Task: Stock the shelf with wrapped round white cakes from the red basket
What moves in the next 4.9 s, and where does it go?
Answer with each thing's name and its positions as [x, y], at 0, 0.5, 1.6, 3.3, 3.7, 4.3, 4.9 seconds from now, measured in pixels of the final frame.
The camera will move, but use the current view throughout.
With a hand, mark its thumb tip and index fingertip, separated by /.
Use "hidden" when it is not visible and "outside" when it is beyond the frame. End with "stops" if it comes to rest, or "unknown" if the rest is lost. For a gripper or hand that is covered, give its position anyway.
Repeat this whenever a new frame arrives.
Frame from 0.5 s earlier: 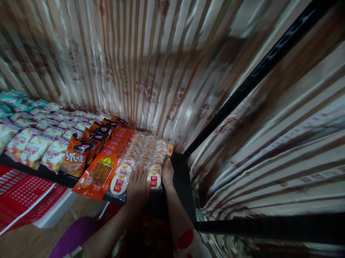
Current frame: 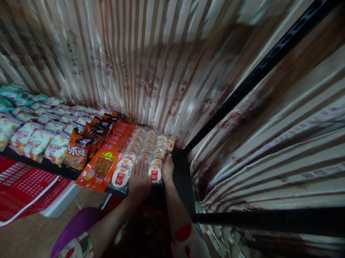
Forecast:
small yellow-orange snack packet: hidden hidden hidden [136, 233] [142, 236] [152, 231] [163, 213]
right hand: [171, 155]/[168, 151] [175, 158]/[171, 154] [133, 244]/[130, 242] [138, 241]/[137, 236] [142, 240]/[141, 236] [155, 236]/[154, 223] [164, 222]/[164, 210]

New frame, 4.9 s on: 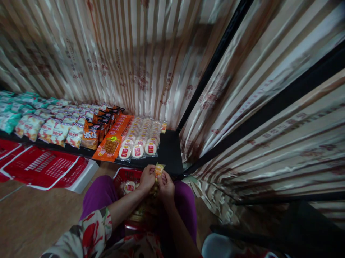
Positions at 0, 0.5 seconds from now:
small yellow-orange snack packet: [159, 171] [165, 157]
left hand: [153, 174]/[156, 169] [161, 162]/[162, 157]
right hand: [159, 175]/[160, 170] [166, 162]/[166, 159]

